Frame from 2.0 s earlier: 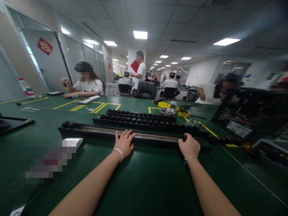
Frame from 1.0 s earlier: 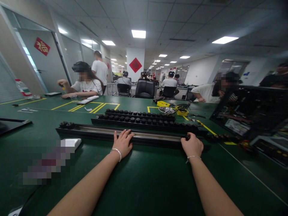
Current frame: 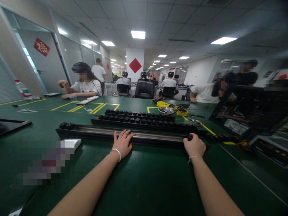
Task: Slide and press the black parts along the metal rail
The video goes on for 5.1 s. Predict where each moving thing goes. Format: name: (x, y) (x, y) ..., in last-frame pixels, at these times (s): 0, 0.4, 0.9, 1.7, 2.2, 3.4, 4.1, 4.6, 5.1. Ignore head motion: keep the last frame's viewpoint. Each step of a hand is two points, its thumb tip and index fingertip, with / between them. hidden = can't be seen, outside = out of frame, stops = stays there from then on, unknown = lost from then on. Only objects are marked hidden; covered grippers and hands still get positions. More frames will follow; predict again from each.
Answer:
black slider block with round knob: (190, 137) (191, 138) (193, 138) (195, 138) (196, 138) (201, 139) (206, 140) (208, 140) (210, 141)
right hand: (187, 138)/(190, 135) (188, 138)/(192, 135) (189, 138)/(193, 135) (191, 139)/(195, 136) (192, 139)/(196, 136) (197, 139)/(200, 136) (201, 140)/(205, 137) (202, 140)/(206, 138) (204, 140)/(209, 138)

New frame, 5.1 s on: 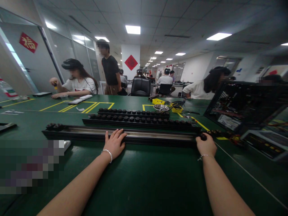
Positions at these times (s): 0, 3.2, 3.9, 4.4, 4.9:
black slider block with round knob: (59, 127) (65, 126) (67, 126) (69, 126) (71, 126)
left hand: (123, 142)/(127, 135) (74, 123)/(67, 122) (75, 123)/(68, 122) (73, 126)/(69, 124) (74, 128)/(70, 123)
right hand: (198, 137)/(202, 134) (176, 133)/(172, 131) stops

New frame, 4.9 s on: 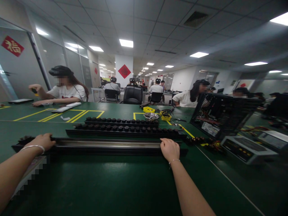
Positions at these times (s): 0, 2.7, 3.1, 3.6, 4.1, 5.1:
black slider block with round knob: (51, 139) (67, 138) (67, 138) (69, 140) (74, 140) (79, 141)
left hand: (54, 140)/(50, 135) (72, 140)/(66, 136) (75, 141)/(67, 139) (78, 140)/(69, 140) (81, 140)/(72, 139) (85, 140)/(77, 139)

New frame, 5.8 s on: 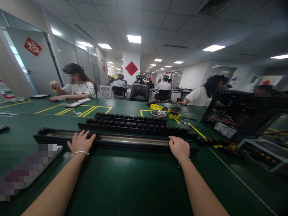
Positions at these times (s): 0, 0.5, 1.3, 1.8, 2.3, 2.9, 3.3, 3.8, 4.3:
black slider block with round knob: (90, 135) (93, 135) (97, 135) (99, 136) (102, 135) (103, 135) (105, 136) (106, 136) (109, 136)
left hand: (95, 133)/(90, 131) (98, 134)/(95, 131) (101, 135)/(100, 132) (104, 135)/(102, 132) (106, 135)/(105, 133) (107, 135)/(106, 133) (109, 136)/(107, 133) (111, 136)/(109, 133) (114, 136)/(112, 133)

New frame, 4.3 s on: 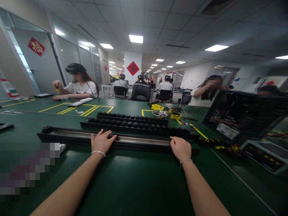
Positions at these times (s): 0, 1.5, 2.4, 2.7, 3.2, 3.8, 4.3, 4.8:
black slider block with round knob: (111, 136) (118, 137) (124, 137) (125, 138) (129, 138) (131, 139) (133, 139) (134, 139)
left hand: (116, 135)/(114, 133) (121, 138)/(116, 133) (125, 140)/(121, 135) (127, 141)/(123, 135) (130, 143)/(127, 136) unknown

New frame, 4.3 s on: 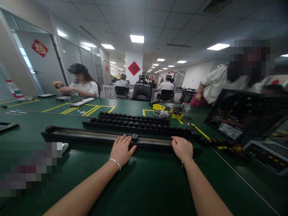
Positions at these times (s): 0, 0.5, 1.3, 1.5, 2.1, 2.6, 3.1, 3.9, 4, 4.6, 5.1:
black slider block with round knob: (135, 139) (135, 139) (137, 139) (138, 139) (140, 139) (142, 138) (145, 138) (148, 139) (148, 139) (151, 139) (154, 139)
right hand: (175, 140)/(171, 138) (174, 140)/(171, 138) (175, 140)/(171, 138) (174, 140)/(171, 138) (164, 141)/(162, 136) (138, 138)/(141, 135) (141, 138)/(143, 136) (145, 139)/(146, 137) (145, 139)/(147, 137) (148, 139)/(150, 137) (152, 140)/(154, 137)

